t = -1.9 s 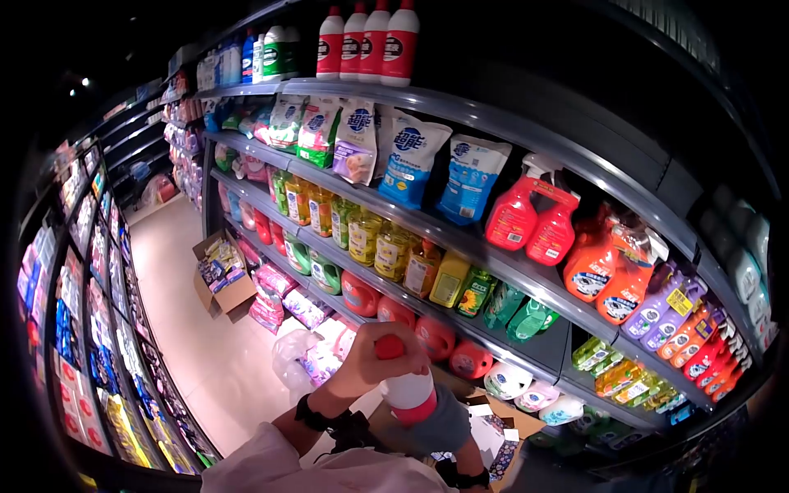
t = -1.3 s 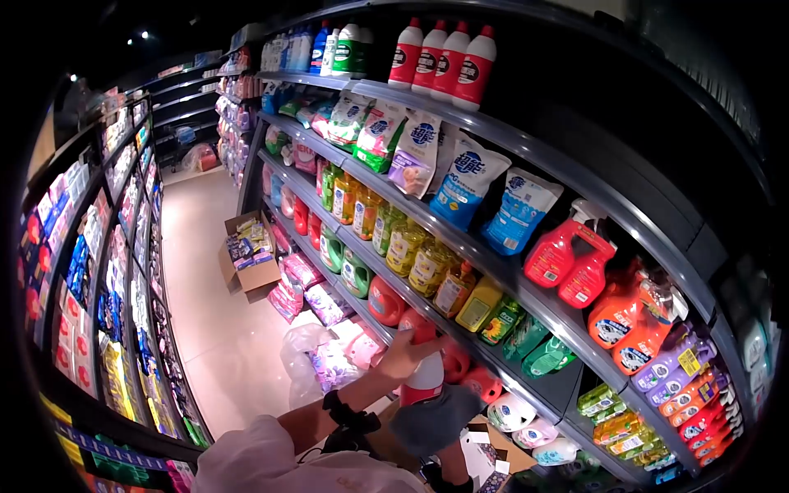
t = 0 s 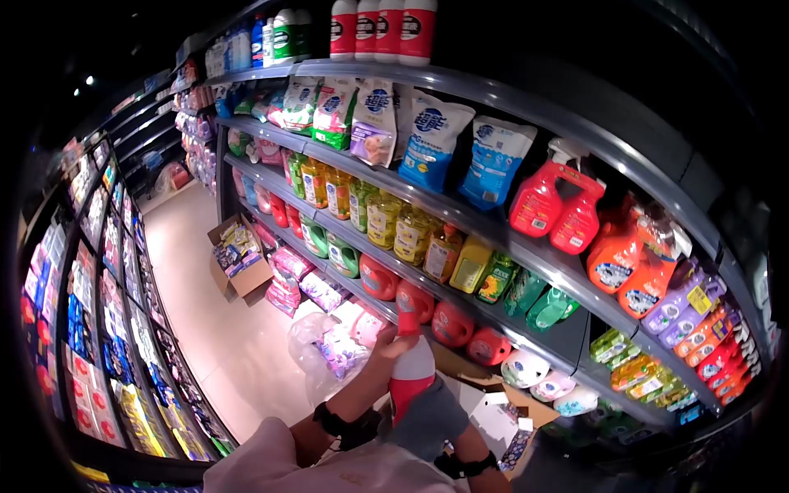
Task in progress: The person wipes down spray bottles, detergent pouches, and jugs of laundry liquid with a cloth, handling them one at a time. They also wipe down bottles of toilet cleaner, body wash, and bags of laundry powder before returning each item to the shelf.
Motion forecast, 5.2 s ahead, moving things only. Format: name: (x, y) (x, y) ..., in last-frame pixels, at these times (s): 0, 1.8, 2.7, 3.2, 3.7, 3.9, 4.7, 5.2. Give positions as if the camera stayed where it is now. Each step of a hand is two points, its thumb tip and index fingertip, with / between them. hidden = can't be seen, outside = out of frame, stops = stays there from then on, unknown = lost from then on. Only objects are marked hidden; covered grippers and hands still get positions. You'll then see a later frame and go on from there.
white bleach bottle with red label and cap: (411, 367) (432, 348) (402, 247) (422, 265) (426, 269) (414, 248) (429, 263) (413, 263)
gray-blue cleaning cloth: (425, 422) (465, 337) (391, 284) (443, 283) (464, 275) (394, 259) (421, 294) (409, 276)
left hand: (412, 333)/(419, 330) (388, 366)/(402, 362) (365, 278)/(372, 263) (386, 290)/(384, 258) (394, 299)/(393, 259) (392, 303)/(388, 260) (390, 301)/(398, 275) (380, 275)/(399, 287)
right hand: (404, 406)/(411, 384) (459, 315)/(451, 307) (386, 254)/(415, 241) (438, 270)/(450, 260) (480, 249)/(468, 238) (397, 233)/(411, 222) (429, 254)/(439, 246) (447, 239)/(405, 236)

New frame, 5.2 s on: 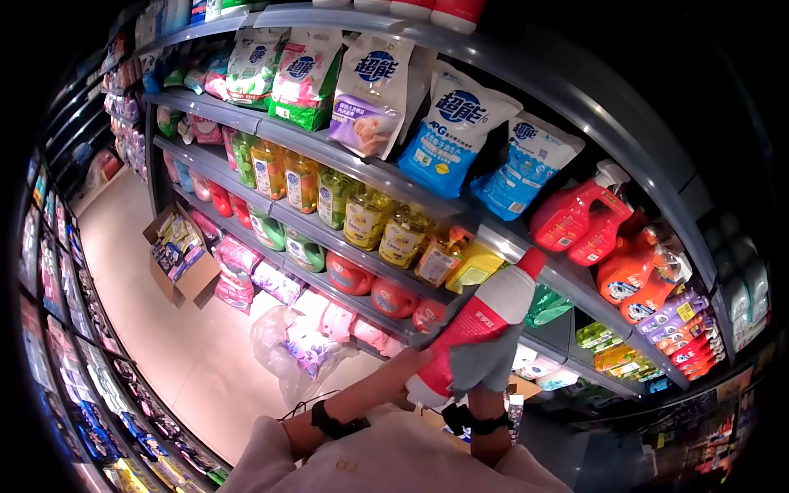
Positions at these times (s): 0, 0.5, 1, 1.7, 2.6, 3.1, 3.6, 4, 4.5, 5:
white bleach bottle with red label and cap: (476, 330) (406, 378) (385, 370) (351, 362) (381, 348) (395, 341) (464, 20) (535, 8) (544, 22) (508, 9)
gray-blue cleaning cloth: (485, 357) (436, 367) (454, 399) (445, 361) (446, 347) (439, 354) (455, 323) (443, 349) (448, 353) (457, 377)
left hand: (431, 344)/(444, 345) (407, 300)/(417, 309) (399, 297)/(407, 302) (431, 339)/(425, 330) (436, 329)/(432, 326) (430, 320)/(426, 317) outside outside (596, 8)/outside outside
right hand: (526, 306)/(471, 301) (412, 339)/(403, 326) (432, 362)/(434, 358) (407, 357)/(431, 323) (417, 377)/(422, 324) (412, 361)/(421, 313) (487, 321)/(476, 308) (492, 335)/(466, 326) (492, 341)/(466, 330) (500, 365)/(477, 354)

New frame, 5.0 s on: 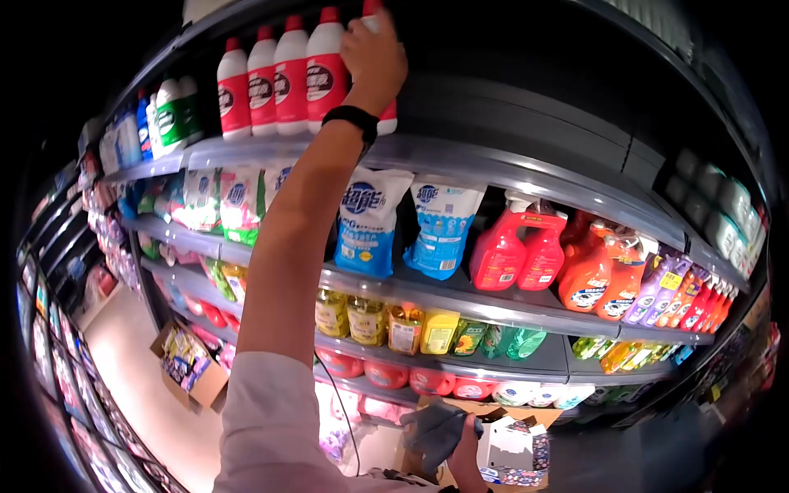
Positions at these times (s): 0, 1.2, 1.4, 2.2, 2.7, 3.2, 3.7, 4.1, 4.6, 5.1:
white bleach bottle with red label and cap: (380, 80) hidden hidden hidden hidden hidden (132, 133) (132, 133) (132, 133) hidden
gray-blue cleaning cloth: (434, 431) (370, 456) (284, 479) (158, 420) (125, 339) (123, 304) (129, 294) (139, 303) (137, 299) (136, 292)
light blue and white cleaner bottle: (128, 138) (128, 138) (128, 138) (128, 138) (128, 138) (128, 138) (128, 138) (144, 132) (130, 136) (99, 168)
left hand: (399, 45)/(375, 11) (360, 478)/(353, 465) (283, 487)/(280, 482) (147, 420)/(147, 422) (122, 342)/(124, 338) (123, 294)/(123, 290) (116, 134)/(115, 127) (134, 102)/(132, 98) (118, 111)/(123, 110) (85, 167)/(87, 162)
right hand: (471, 411)/(450, 407) (376, 463)/(367, 462) (288, 477)/(287, 485) (162, 420)/(164, 429) (134, 354)/(134, 352) (131, 314)/(130, 309) (125, 293)/(126, 289) (138, 296)/(138, 292) (136, 293)/(136, 292) (133, 292)/(133, 285)

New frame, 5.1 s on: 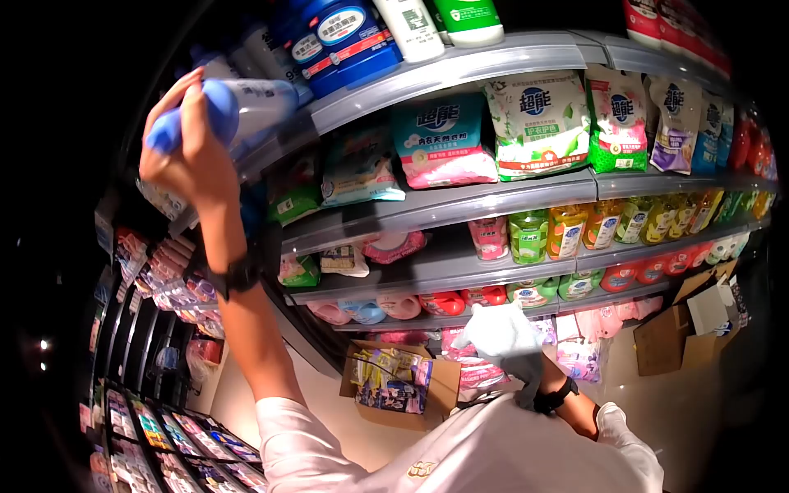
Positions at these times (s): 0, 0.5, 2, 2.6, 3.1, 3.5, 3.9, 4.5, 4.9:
gray-blue cleaning cloth: (503, 339) (518, 332) (578, 330) (555, 320) (555, 332) (574, 305) hidden hidden hidden
light blue and white cleaner bottle: (234, 108) (444, 356) (523, 357) (517, 338) (508, 346) (534, 308) (516, 327) (486, 354) (523, 357)
left hand: (176, 112)/(179, 95) (419, 297)/(433, 291) (508, 378)/(542, 387) (542, 382)/(515, 338) (492, 349)/(547, 370) (551, 374)/(536, 345) (498, 352)/(500, 336) (458, 339)/(460, 322) (546, 376)/(498, 344)
right hand: (485, 346)/(480, 335) (496, 335)/(494, 316) (577, 321)/(570, 298) (552, 311)/(562, 278) (553, 313)/(541, 297) (562, 303)/(560, 281) unknown

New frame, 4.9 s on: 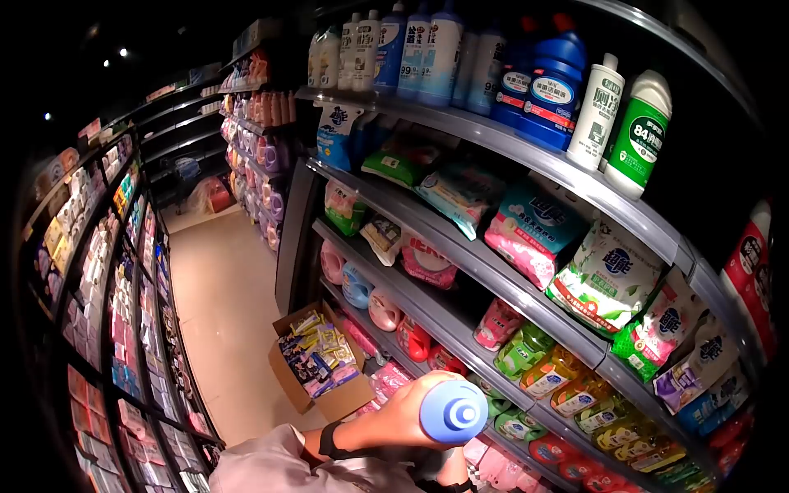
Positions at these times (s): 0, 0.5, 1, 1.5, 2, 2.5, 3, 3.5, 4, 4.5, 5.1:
gray-blue cleaning cloth: hidden hidden hidden (462, 416) (468, 360) (403, 327) (427, 303) (372, 332) (374, 331) (432, 299) (468, 378)
light blue and white cleaner bottle: (448, 417) (450, 417) (415, 377) (450, 393) (438, 354) (396, 313) (483, 124) (497, 47) (494, 57) (487, 73) (487, 73)
left hand: (458, 438)/(455, 378) (454, 438)/(454, 398) (411, 376)/(416, 341) (422, 388)/(417, 365) (408, 382)/(411, 346) (358, 307)/(377, 331) (427, 172)/(422, 126) (486, 75)/(460, 58) (494, 77)/(468, 66) (519, 105)/(509, 73) (558, 87)/(526, 45)

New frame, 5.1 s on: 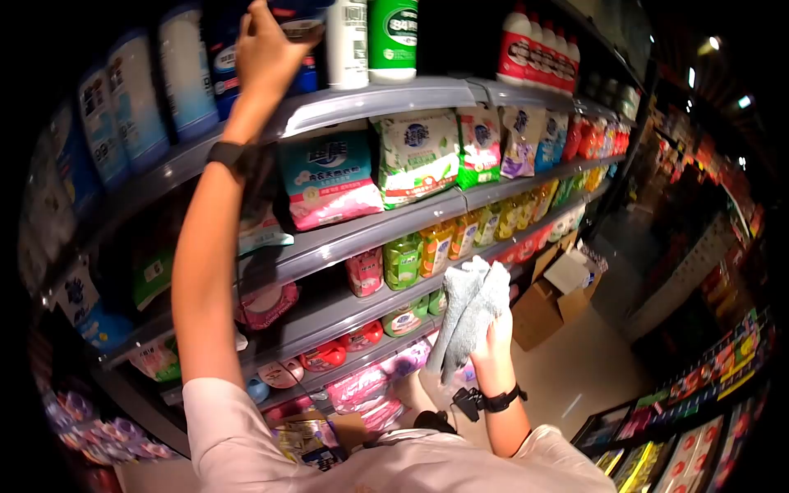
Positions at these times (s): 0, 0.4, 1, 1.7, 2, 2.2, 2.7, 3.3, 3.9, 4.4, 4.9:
gray-blue cleaning cloth: (471, 308) (469, 274) (398, 334) (372, 360) (366, 351) (385, 371) (345, 344) (355, 374) (387, 339) (362, 348) (353, 353)
dark blue toilet cleaner bottle with red cap: (293, 35) (340, 163) (359, 348) (342, 362) (329, 360) (339, 361) (321, 357) (335, 358) (373, 402) (364, 401) (355, 406)
left hand: (315, 25)/outside (358, 236)/(291, 166) (389, 387)/(342, 355) (375, 398)/(322, 358) (364, 400)/(312, 359) (368, 397)/(316, 359) (354, 381)/(314, 360) (349, 388)/(313, 368) (364, 397)/(370, 383) (365, 391)/(352, 379) (351, 400)/(342, 384)
right hand: (505, 273)/(480, 256) (506, 251)/(485, 228) (375, 353)/(370, 335) (389, 389)/(380, 362) (369, 391)/(349, 343) (355, 400)/(333, 352) (335, 370)/(330, 331) (357, 396)/(356, 362) (373, 344)/(352, 313) (370, 361)/(367, 346) (365, 355)/(357, 349)

